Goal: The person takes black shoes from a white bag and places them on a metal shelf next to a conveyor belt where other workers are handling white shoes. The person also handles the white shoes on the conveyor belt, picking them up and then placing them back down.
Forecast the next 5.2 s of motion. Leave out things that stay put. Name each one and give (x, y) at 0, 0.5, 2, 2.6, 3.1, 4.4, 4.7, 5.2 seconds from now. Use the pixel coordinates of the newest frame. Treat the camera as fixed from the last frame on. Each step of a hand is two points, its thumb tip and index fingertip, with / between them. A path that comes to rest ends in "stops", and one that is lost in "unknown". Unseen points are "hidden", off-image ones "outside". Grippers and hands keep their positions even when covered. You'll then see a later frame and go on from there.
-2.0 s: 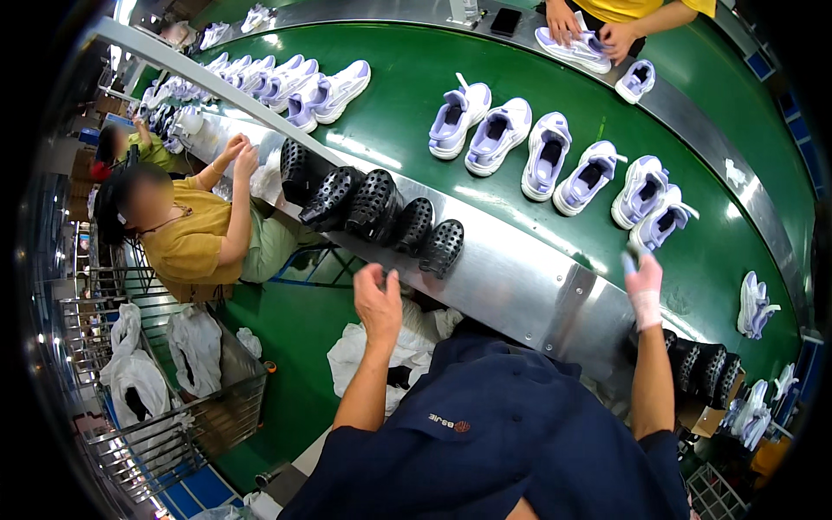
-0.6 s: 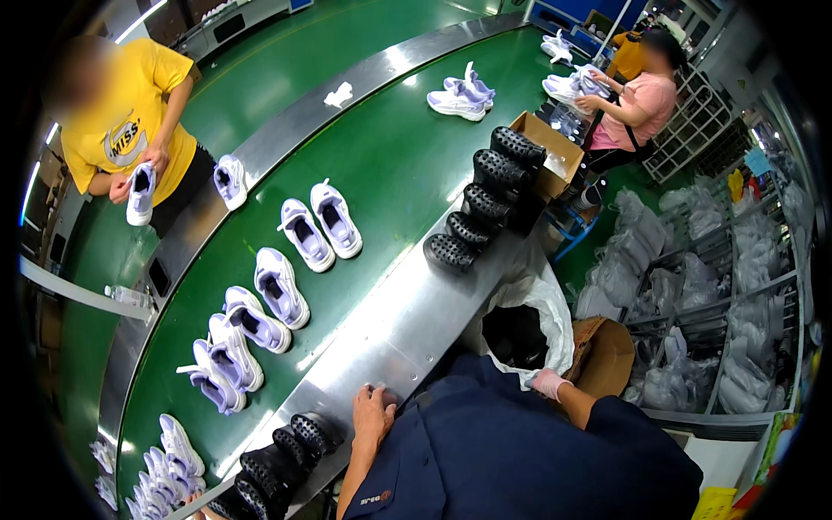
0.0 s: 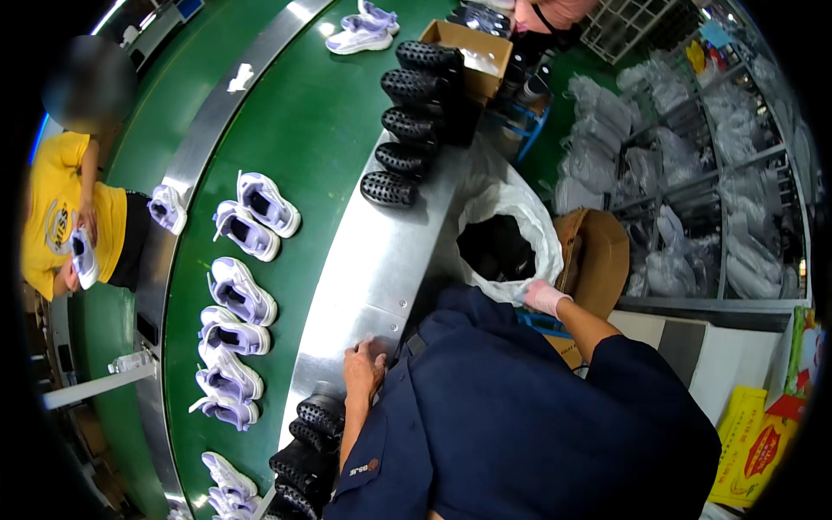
white and lilac sneaker: (358, 42) (358, 42) (361, 49) (339, 68) (338, 67) (327, 347) stops
white and lilac sneaker: (372, 21) (372, 21) (362, 24) (346, 37) (352, 37) (328, 311) (344, 304) (344, 304)
white woven sack: (507, 240) (485, 234) stops
left hand: (384, 358)/(370, 341) (381, 353)/(368, 334) (396, 305)/(369, 283) (397, 304)/(371, 287) (396, 299)/(372, 284) (352, 354)/(326, 354) (329, 373)/(314, 366) (346, 336)/(341, 328)
right hand: (524, 303)/(526, 298) (527, 351)/(533, 353) (368, 31)/(374, 28) (350, 53)/(354, 49) (353, 48)/(357, 47) (364, 327)/(357, 325) (415, 175)/(431, 154) (418, 183)/(428, 171)

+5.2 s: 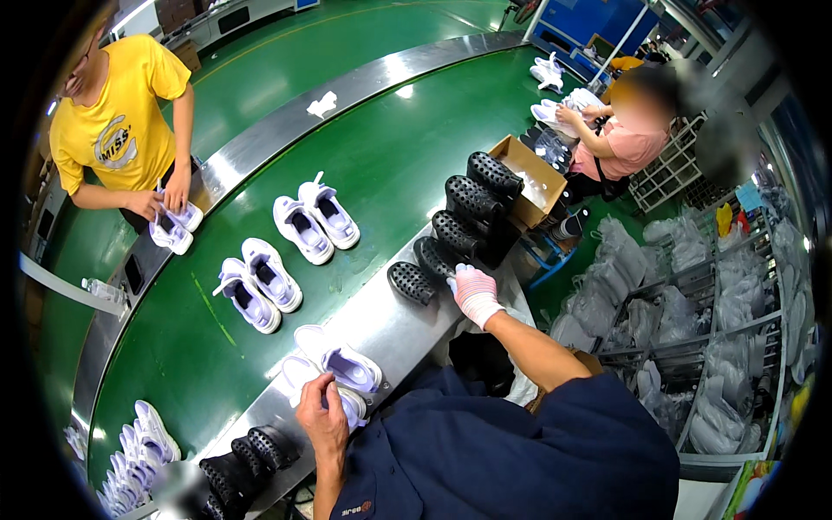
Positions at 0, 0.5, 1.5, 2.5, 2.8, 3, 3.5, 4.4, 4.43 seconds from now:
white and lilac sneaker: (339, 359) (339, 359) (337, 354) (365, 324) (360, 326) (362, 334) (373, 328) (368, 317) (368, 317)
black perforated shoe insert: (435, 257) (436, 261) (374, 371) (373, 330) (370, 329) (367, 327) (382, 328) hidden hidden
black perforated shoe insert: hidden hidden hidden hidden hidden hidden (269, 437) (248, 439) (260, 429)
left hand: (331, 387)/(330, 379) (348, 380)/(347, 371) (342, 364)/(329, 353) (353, 398)/(334, 395) (357, 359)/(332, 355) (347, 310)/(342, 319) (356, 391)/(338, 400) (277, 459)/(263, 467) (291, 452)/(273, 458)
right hand: (447, 282)/(460, 275) (452, 283)/(464, 273) (386, 376)/(404, 362) (383, 327)/(386, 320) (379, 328)/(380, 318) (372, 330)/(377, 321) (387, 329)/(393, 322) (345, 393)/(342, 374) (338, 399)/(335, 384)

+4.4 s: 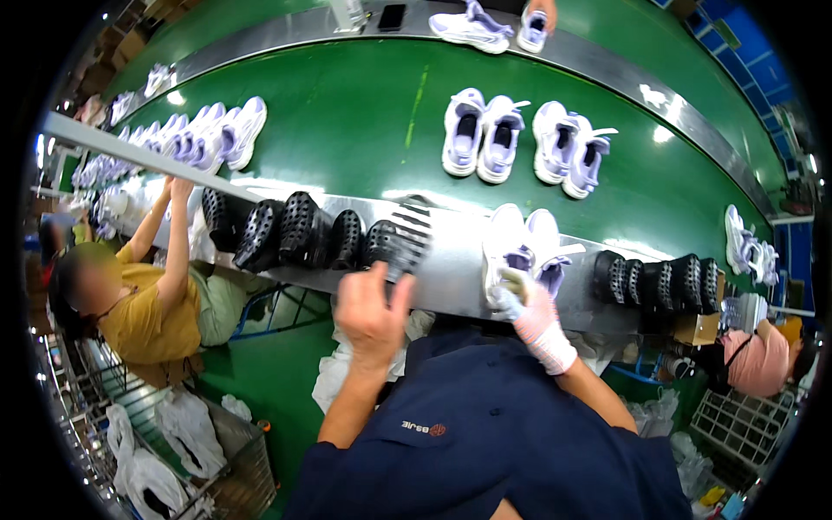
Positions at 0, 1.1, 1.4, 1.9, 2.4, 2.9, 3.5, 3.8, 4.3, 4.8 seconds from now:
white and lilac sneaker: (504, 253) (514, 245) (505, 252) (507, 256) (506, 248) (513, 253) (515, 241) (515, 240) (602, 196) (592, 159)
white and lilac sneaker: (545, 250) (545, 250) (545, 250) (545, 250) (545, 250) (548, 252) (547, 250) (548, 249) (633, 211) (619, 165)
black perforated shoe insert: (410, 237) (527, 279) (508, 272) (510, 267) (509, 260) (517, 262) hidden hidden hidden hidden
left hand: (405, 281)/(385, 269) (513, 260)/(518, 252) (501, 257)/(506, 252) (502, 277)/(493, 240) (496, 266)/(494, 241) (505, 279)/(497, 244) (511, 258)/(512, 243) (513, 256)/(510, 238) (450, 288)/(448, 288) (445, 329)/(443, 330)
right hand: (498, 290)/(502, 276) (530, 293)/(536, 292) (513, 289)/(516, 281) (513, 286)/(525, 277) (515, 273)/(519, 269) (528, 284)/(540, 285) (528, 279)/(529, 279) (530, 276)/(529, 276) (618, 238)/(618, 239) (612, 171)/(611, 175)

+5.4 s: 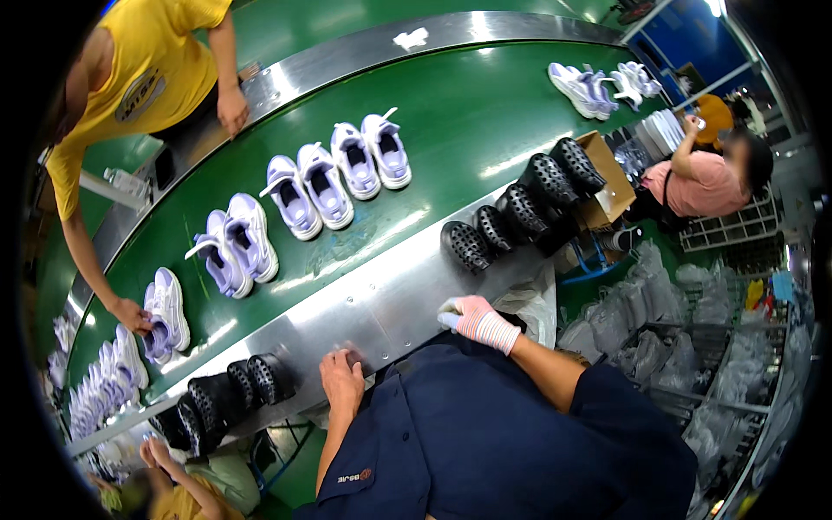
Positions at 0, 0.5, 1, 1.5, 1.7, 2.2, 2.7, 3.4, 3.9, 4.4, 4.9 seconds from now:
left hand: (358, 367)/(348, 352) (363, 362)/(350, 339) (448, 449)/(449, 449) (478, 434)/(480, 431) (450, 456)/(451, 451) (436, 451)/(438, 450) outside outside outside outside outside
right hand: (442, 316)/(443, 312) (448, 337)/(450, 329) (355, 375)/(359, 361) (351, 364)/(345, 352) (351, 361)/(343, 346) (319, 395)/(315, 382) outside unknown

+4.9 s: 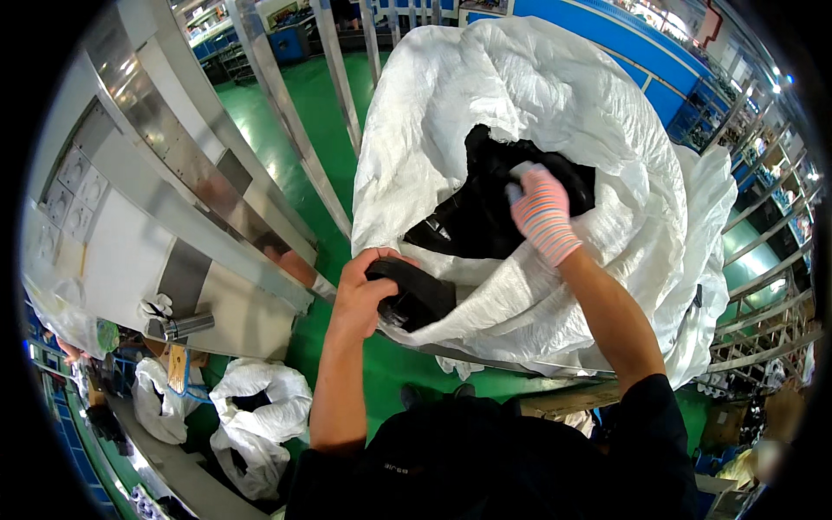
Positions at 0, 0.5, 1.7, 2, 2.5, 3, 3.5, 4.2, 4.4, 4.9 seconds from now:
stack of black shoe inserts: (413, 294) (439, 332) (422, 343) (349, 418) (342, 441) (341, 469) (386, 486) outside outside outside
stack of black shoe inserts: hidden hidden (465, 259) (424, 412) (418, 434) (412, 441) (458, 446) outside (290, 515) (223, 507)
stack of black shoe inserts: hidden hidden hidden hidden hidden hidden (572, 143) (390, 363) (303, 369) (172, 424)
left hand: (396, 287)/(402, 259) (414, 333)/(419, 297) (393, 315)/(420, 231) (339, 395)/(388, 359) (344, 419)/(387, 388) (332, 437)/(365, 421) (369, 439)/(398, 434) outside/(304, 503) outside/(287, 504) outside/(240, 519)
right hand: (505, 192)/(512, 180) (470, 269)/(468, 240) (521, 284)/(487, 239) (494, 417)/(456, 402) (485, 166)/(484, 145) (501, 129)/(489, 106) (583, 152)/(568, 116) (373, 349)/(366, 348) (291, 356)/(286, 365) (162, 411)/(168, 425)

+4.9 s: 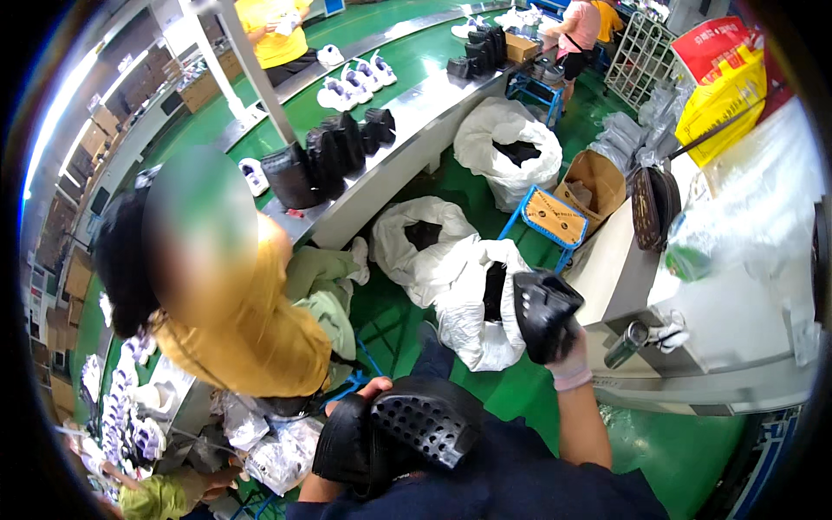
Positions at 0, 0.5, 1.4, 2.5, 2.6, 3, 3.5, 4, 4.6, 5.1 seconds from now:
stack of black shoe inserts: (348, 445) (349, 273) (427, 115) (418, 110) (417, 109) (416, 108) (417, 106) (426, 103) (423, 119) (406, 66)
stack of black shoe inserts: (426, 421) (423, 248) (445, 101) (435, 101) (434, 100) (432, 98) (429, 100) (429, 100) (429, 100) (421, 101)
stack of black shoe inserts: (546, 315) (508, 183) (446, 98) (436, 78) (436, 76) (438, 89) (438, 95) (373, 73) (337, 133) (337, 133)
left hand: (372, 398)/(389, 385) (348, 227)/(388, 231) (422, 103)/(424, 108) (411, 101)/(421, 106) (410, 100)/(420, 105) (410, 101)/(415, 105) (411, 103)/(410, 104) (418, 104)/(410, 107) (414, 119)/(407, 125) (404, 70)/(390, 68)
right hand: (570, 313)/(544, 297) (532, 182)/(511, 178) (442, 94)/(438, 101) (447, 83)/(443, 78) (450, 80)/(445, 76) (460, 97)/(448, 90) (435, 101)/(436, 99) (368, 71)/(362, 82) (353, 124)/(344, 123) (410, 62)/(407, 77)

